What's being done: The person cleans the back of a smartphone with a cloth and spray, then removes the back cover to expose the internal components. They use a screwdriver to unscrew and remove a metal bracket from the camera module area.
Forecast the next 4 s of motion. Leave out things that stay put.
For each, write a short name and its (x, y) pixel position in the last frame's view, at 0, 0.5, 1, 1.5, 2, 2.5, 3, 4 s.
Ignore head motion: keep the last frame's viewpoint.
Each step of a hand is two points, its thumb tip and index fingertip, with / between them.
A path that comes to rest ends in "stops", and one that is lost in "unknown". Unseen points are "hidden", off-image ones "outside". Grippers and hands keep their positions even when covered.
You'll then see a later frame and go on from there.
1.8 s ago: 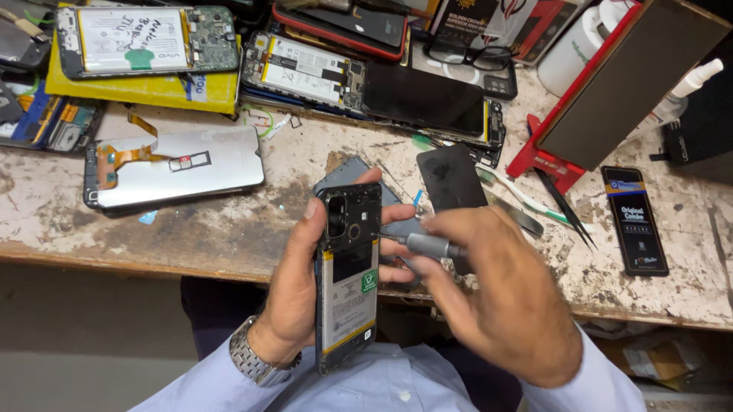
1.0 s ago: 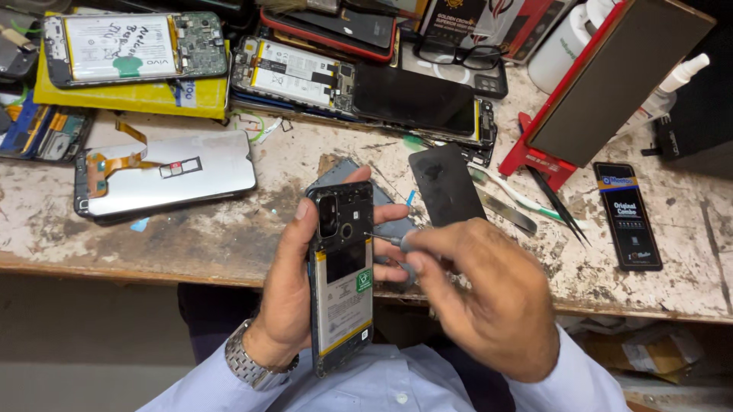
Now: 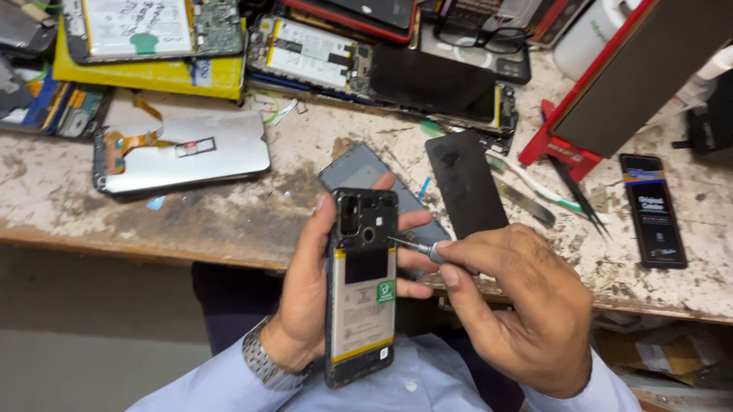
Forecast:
black smartphone with exposed battery and green label: (362, 286) (366, 285) (368, 283) (362, 279) (361, 277) (335, 285) (352, 295) (366, 288)
silver precision screwdriver: (444, 253) (424, 260) (423, 258) (429, 258) (433, 248) (464, 215) (463, 235) (418, 265)
left hand: (318, 198)/(393, 179) (330, 198)/(399, 177) (337, 195)/(403, 176) (331, 191)/(397, 173) (335, 189)/(396, 171) (295, 192)/(375, 200) (323, 205)/(398, 212) (337, 194)/(400, 174)
right hand: (448, 263)/(453, 246) (426, 274)/(431, 253) (430, 276)/(437, 240) (427, 276)/(439, 238) (418, 269)/(439, 234) (467, 238)/(464, 221) (468, 256)/(467, 234) (419, 282)/(423, 247)

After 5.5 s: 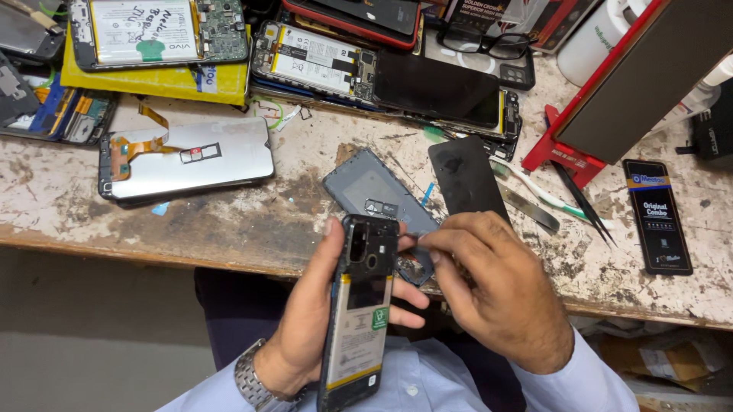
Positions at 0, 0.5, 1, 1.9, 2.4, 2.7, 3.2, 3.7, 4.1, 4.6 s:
black smartphone with exposed battery and green label: (359, 311) (359, 300) (362, 302) (360, 300) (360, 297) (358, 299) (353, 297) (362, 305) stops
silver precision screwdriver: (431, 246) (468, 242) (460, 238) (463, 235) (466, 228) (465, 227) (467, 225) (464, 229) (449, 236) (442, 232)
left hand: (325, 220)/(405, 228) (315, 206)/(399, 193) (321, 211)/(404, 195) (324, 209)/(403, 194) (321, 203)/(403, 190) (321, 204)/(403, 192) (312, 206)/(392, 194) (326, 215)/(409, 214) (327, 211)/(402, 190) (334, 215)/(403, 191)
right hand: (440, 257)/(432, 240) (473, 257)/(474, 237) (464, 254)/(465, 236) (461, 253)/(468, 214) (458, 244)/(477, 208) (451, 245)/(479, 196) (469, 241)/(476, 227) (466, 249)/(468, 233) (450, 252)/(453, 232) (445, 246)/(445, 218)

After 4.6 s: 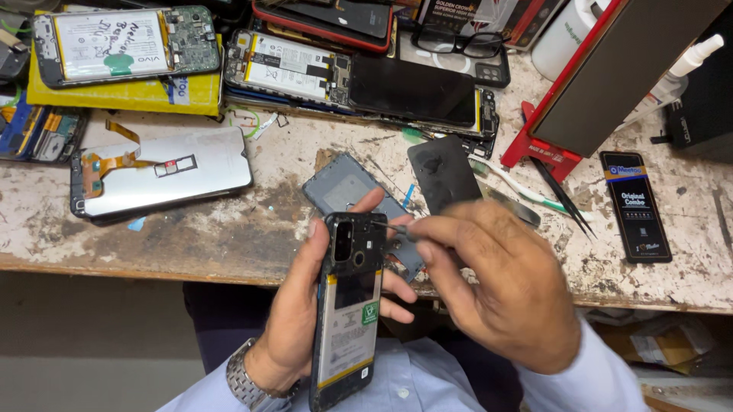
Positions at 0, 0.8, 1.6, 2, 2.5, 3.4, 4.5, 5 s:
silver precision screwdriver: (420, 233) (427, 235) (429, 231) (424, 228) (426, 236) (416, 247) (434, 249) (432, 236)
left hand: (312, 221)/(382, 194) (317, 217)/(386, 195) (310, 218)/(379, 193) (308, 214)/(377, 190) (306, 230)/(387, 224) (314, 221)/(386, 200) (322, 225)/(389, 202) (315, 220)/(384, 196)
right hand: (424, 247)/(423, 219) (434, 241)/(430, 209) (428, 247)/(432, 207) (426, 239)/(427, 219) (429, 249)/(421, 229) (421, 269)/(422, 244) (430, 263)/(433, 231) (431, 250)/(438, 218)

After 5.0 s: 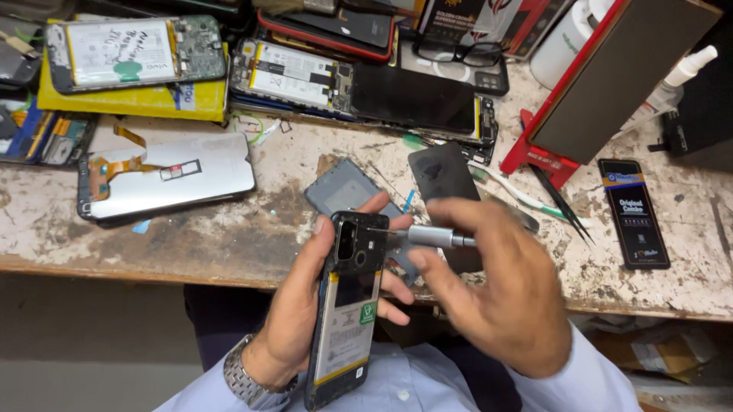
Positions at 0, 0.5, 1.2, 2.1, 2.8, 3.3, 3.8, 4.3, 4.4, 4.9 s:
silver precision screwdriver: (431, 236) (424, 240) (446, 240) (420, 249) (419, 238) (421, 240) (444, 223) (431, 254) (418, 257) (410, 257)
left hand: (317, 220)/(384, 198) (316, 219)/(382, 200) (314, 223)/(390, 219) (328, 231)/(386, 203) (321, 223)/(385, 200) (322, 225)/(383, 201) (304, 223)/(377, 209) (313, 221)/(388, 208) (313, 223)/(383, 203) (320, 225)/(386, 205)
right hand: (430, 250)/(437, 219) (425, 257)/(423, 237) (447, 260)/(446, 239) (415, 253)/(420, 231) (422, 261)/(422, 219) (417, 253)/(424, 227) (445, 245)/(440, 231) (430, 268)/(436, 248) (421, 273)/(423, 251) (411, 269)/(413, 242)

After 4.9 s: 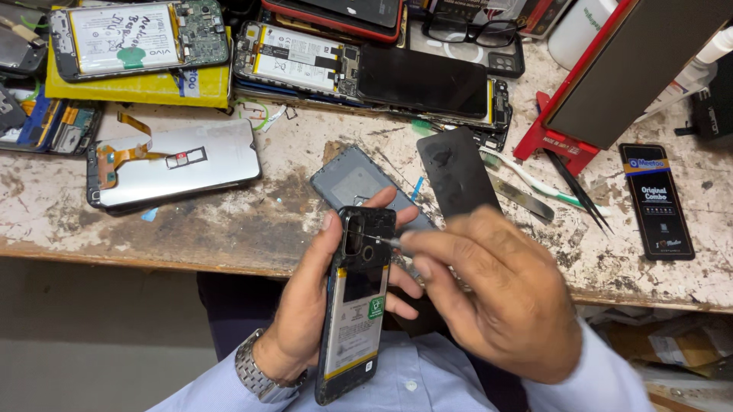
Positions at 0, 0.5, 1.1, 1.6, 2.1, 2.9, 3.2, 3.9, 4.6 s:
silver precision screwdriver: (417, 246) (413, 245) (420, 247) (434, 234) (414, 226) (411, 230) (423, 235) (446, 234) (454, 233)
left hand: (325, 213)/(393, 193) (325, 210)/(393, 191) (324, 208)/(393, 189) (314, 203)/(386, 185) (325, 210)/(393, 188) (332, 211)/(400, 192) (334, 214)/(396, 192) (350, 218)/(407, 198) (352, 213)/(408, 195)
right hand: (418, 258)/(419, 230) (417, 245)/(413, 223) (421, 258)/(422, 223) (439, 254)/(433, 236) (417, 240)/(419, 217) (408, 248)/(405, 228) (416, 251)/(421, 212) (438, 246)/(450, 206) (450, 247)/(455, 209)

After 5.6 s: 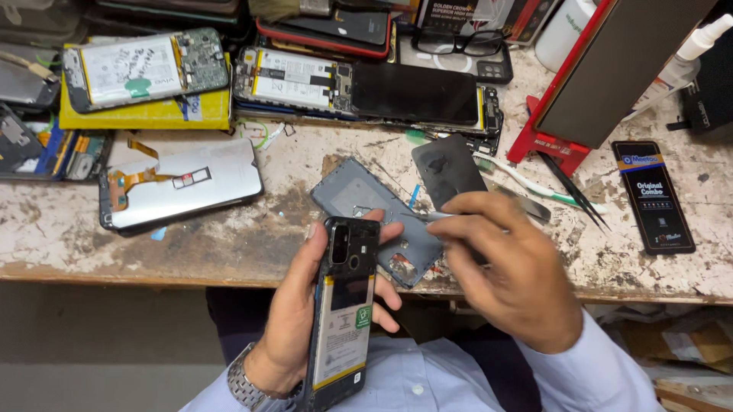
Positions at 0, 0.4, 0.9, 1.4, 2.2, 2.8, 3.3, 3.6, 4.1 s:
black smartphone with exposed battery and green label: (341, 312) (342, 315) (356, 311) (360, 312) (358, 309) stops
silver precision screwdriver: (444, 221) (437, 233) (403, 255) (406, 260) (414, 252) (419, 248) stops
left hand: (313, 223)/(383, 212) (314, 224)/(388, 219) (325, 219)/(385, 196) (333, 219)/(392, 196) (327, 213)/(391, 190) (330, 212)/(392, 191) stops
right hand: (451, 242)/(438, 226) (443, 256)/(433, 239) (404, 271)/(405, 247) (412, 281)/(411, 246) (420, 272)/(418, 241) (419, 267)/(416, 232) (416, 263)/(412, 234) (424, 254)/(420, 227) (425, 266)/(417, 249)

